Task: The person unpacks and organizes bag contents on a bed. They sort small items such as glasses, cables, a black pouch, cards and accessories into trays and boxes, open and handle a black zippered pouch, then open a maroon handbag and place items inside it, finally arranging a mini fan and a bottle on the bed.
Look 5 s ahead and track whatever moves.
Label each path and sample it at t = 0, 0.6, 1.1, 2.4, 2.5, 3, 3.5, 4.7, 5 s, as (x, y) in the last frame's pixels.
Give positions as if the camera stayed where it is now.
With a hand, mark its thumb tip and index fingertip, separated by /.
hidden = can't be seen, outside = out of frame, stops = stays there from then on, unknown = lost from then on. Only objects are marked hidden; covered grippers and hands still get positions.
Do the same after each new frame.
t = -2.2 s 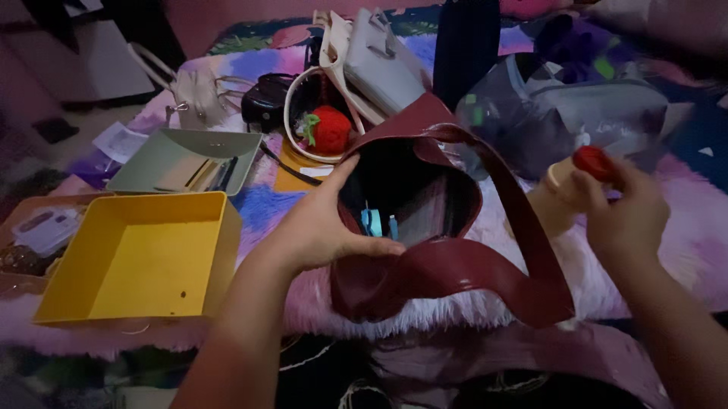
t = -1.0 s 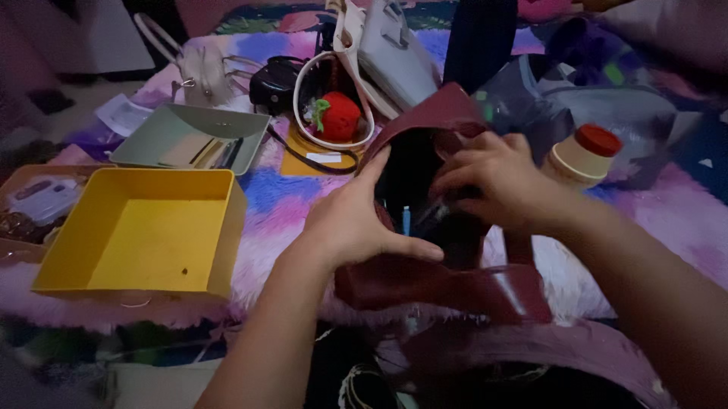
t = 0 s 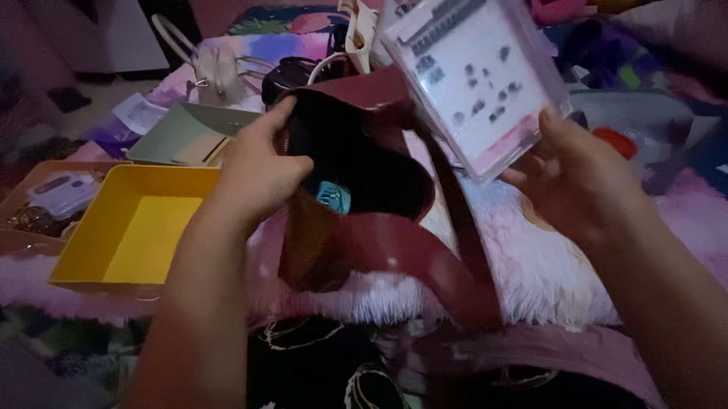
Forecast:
maroon handbag: (358, 191) (364, 201) (382, 208) (348, 218) (344, 218) (349, 224) (347, 224) (349, 234) (338, 237)
clear false-eyelash case: (475, 82) (498, 178) (469, 227) (460, 234) stops
blue cable: hidden hidden hidden (318, 247) (326, 241) (469, 139) (539, 116) (493, 224) (493, 224)
mint and orange mini fan: (332, 198) (332, 198) (332, 198) (332, 198) (332, 198) (332, 198) (332, 198) (321, 241) (319, 247)
left hand: (306, 164)/(291, 96) (300, 183)/(317, 128) (322, 190)/(344, 138) (284, 210)/(298, 157) (281, 209)/(294, 156) (280, 202)/(288, 152) (276, 204)/(286, 152) (286, 214)/(304, 162) (273, 218)/(289, 171)
right hand: (548, 106)/(511, 102) (536, 208)/(525, 207) (504, 237)/(495, 241) (323, 263)/(318, 228) (339, 251)/(339, 237) (544, 139)/(555, 131) (636, 129)/(638, 121) (337, 225)/(329, 195) (339, 233)/(326, 214)

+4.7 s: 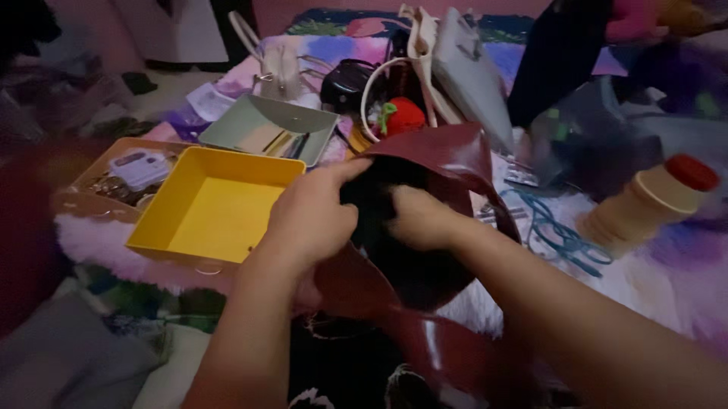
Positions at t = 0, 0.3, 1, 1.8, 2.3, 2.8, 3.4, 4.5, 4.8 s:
maroon handbag: (404, 233) (391, 235) (389, 239) (396, 231) (406, 232) (434, 189) (424, 195) (435, 160) (435, 170)
mint and orange mini fan: (373, 239) (370, 243) (567, 115) (521, 230) (547, 214) stops
left hand: (346, 207)/(366, 159) (331, 210)/(349, 167) (333, 205)/(341, 156) (347, 200)/(351, 150) (368, 198)/(372, 149) (373, 174)/(379, 122) (405, 134)/(377, 74) (382, 187)/(370, 154) (358, 178)/(352, 166)
right hand: (384, 224)/(378, 194) (382, 232)/(370, 212) (582, 112)/(600, 85) (535, 219)/(488, 231) (470, 210)/(513, 192) (499, 125)/(500, 105) (425, 110)/(414, 79) (488, 78)/(480, 45) (490, 103)/(508, 46)

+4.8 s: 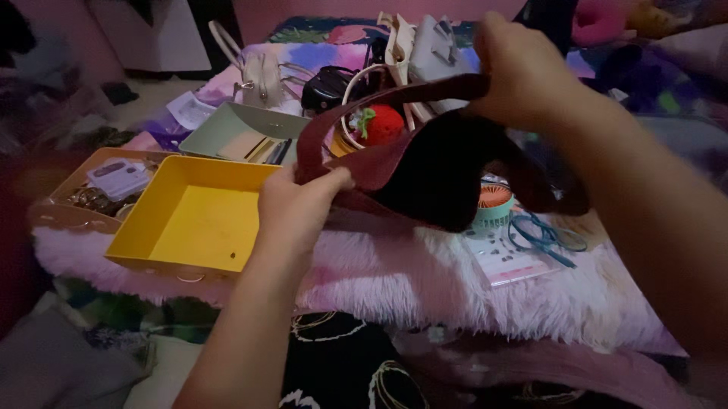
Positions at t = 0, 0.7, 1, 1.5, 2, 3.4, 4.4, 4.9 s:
maroon handbag: (419, 170) (451, 179) (447, 189) (412, 187) (398, 165) (391, 183) (408, 80) (393, 78)
left hand: (344, 178)/(339, 167) (344, 160)/(333, 150) (337, 155)/(329, 157) (324, 136)/(317, 130) (304, 111)/(287, 106) (328, 144)/(273, 135) (382, 7)/outside (336, 32)/(325, 27)
right hand: (469, 106)/(484, 53) (385, 186)/(379, 190) (384, 183)/(384, 189) (426, 174)/(428, 183) (491, 145)/(502, 137) (491, 185)/(490, 140) (428, 53)/(424, 59) (416, 15)/(414, 5)

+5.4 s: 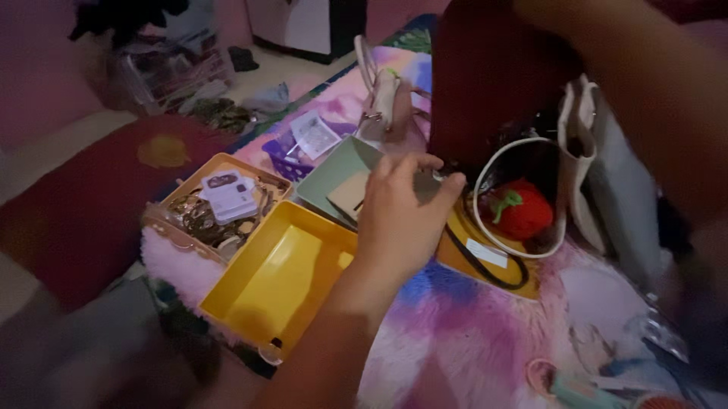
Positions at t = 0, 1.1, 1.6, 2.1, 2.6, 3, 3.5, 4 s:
mint and orange mini fan: (591, 392) (591, 392) (591, 392) (591, 392) (591, 392) (591, 392) outside (630, 406)
yellow tray: (287, 276) (309, 291) (430, 382) (467, 405) (477, 379) (466, 353) (440, 330) (312, 249)
left hand: (458, 180)/(433, 167) (384, 353)/(372, 334) outside outside (402, 386)/(396, 368) (404, 377)/(394, 367) (355, 352)/(345, 354) (232, 272)/(253, 266)

